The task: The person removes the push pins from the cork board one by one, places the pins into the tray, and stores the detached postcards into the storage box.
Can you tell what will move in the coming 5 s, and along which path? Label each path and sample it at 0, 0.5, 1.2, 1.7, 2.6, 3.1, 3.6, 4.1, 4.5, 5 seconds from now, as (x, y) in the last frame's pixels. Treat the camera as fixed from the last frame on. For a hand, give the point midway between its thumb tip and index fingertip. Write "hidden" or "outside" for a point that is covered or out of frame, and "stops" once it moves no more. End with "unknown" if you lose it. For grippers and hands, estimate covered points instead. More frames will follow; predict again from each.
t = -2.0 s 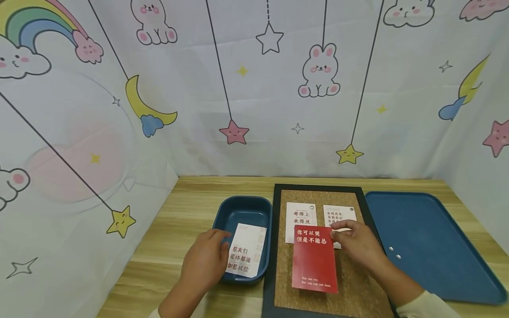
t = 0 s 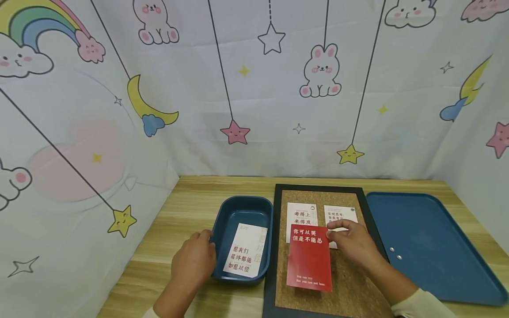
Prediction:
red postcard with white text: (309, 257) (309, 257) (307, 256) (303, 254) (292, 250) (288, 248) (284, 247) (280, 246) (277, 244) (272, 244)
right hand: (322, 228) (322, 229) (320, 228) (316, 226) (306, 224) (302, 222) (299, 222) (296, 221) (292, 220) (288, 219)

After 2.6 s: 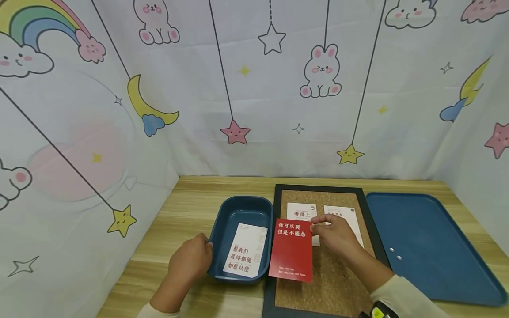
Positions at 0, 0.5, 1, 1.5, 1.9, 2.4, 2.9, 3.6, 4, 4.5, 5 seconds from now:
red postcard with white text: (292, 250) (288, 248) (283, 247) (278, 246) (275, 244) (270, 244) (262, 244) (255, 243) (252, 244) stops
right hand: (306, 224) (302, 222) (299, 222) (296, 221) (293, 220) (289, 219) (282, 220) (276, 220) (273, 221) stops

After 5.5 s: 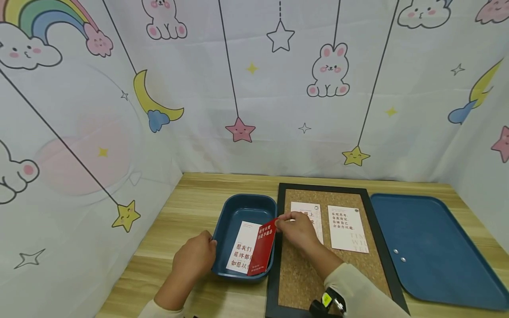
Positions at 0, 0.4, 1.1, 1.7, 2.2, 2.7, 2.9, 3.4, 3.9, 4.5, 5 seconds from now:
red postcard with white text: (262, 247) (260, 248) (248, 248) stops
left hand: (209, 241) (209, 241) (209, 241) (210, 241) (211, 236) (221, 231) (229, 230) (251, 233) (273, 241) (292, 255) (300, 255)
right hand: (273, 220) (272, 222) (270, 223) (270, 224) (276, 222) (286, 222) (291, 221) (298, 220) (302, 219) (305, 216) (308, 214)

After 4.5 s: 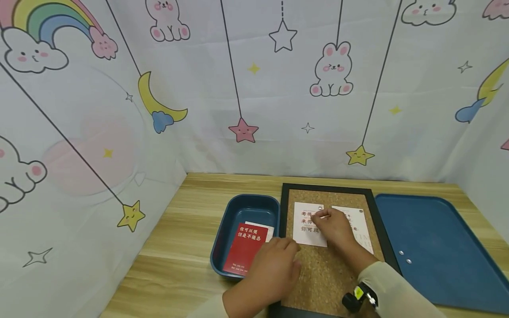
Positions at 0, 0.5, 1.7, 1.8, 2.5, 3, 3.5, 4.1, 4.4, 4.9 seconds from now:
left hand: (295, 255) (303, 256) (307, 257) (307, 257) (306, 256) (308, 257) (309, 258) (310, 260) stops
right hand: (309, 217) (312, 214) (314, 210) (314, 211) (316, 208) (317, 208) (317, 209) stops

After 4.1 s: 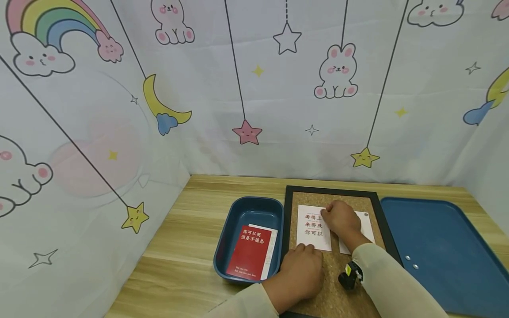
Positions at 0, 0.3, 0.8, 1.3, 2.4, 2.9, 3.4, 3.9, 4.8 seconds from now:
silver push pin: hidden hidden hidden hidden (329, 210) (339, 210) (344, 212) (349, 213) (360, 213)
right hand: (320, 212) (320, 212) (319, 215) (319, 214) (327, 211) (333, 209) (339, 210) (343, 213) (352, 213)

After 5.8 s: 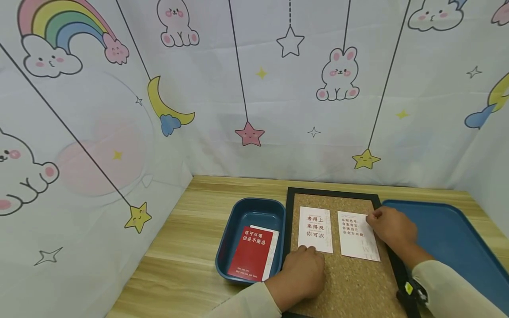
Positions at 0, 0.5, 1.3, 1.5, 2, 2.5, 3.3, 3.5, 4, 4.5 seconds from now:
silver push pin: (371, 217) (375, 218) (385, 220) (387, 221) (391, 222) hidden hidden hidden hidden (393, 222)
right hand: (364, 218) (368, 220) (379, 221) (382, 222) (385, 222) (388, 222) (373, 219) (370, 219) (358, 220) (347, 221)

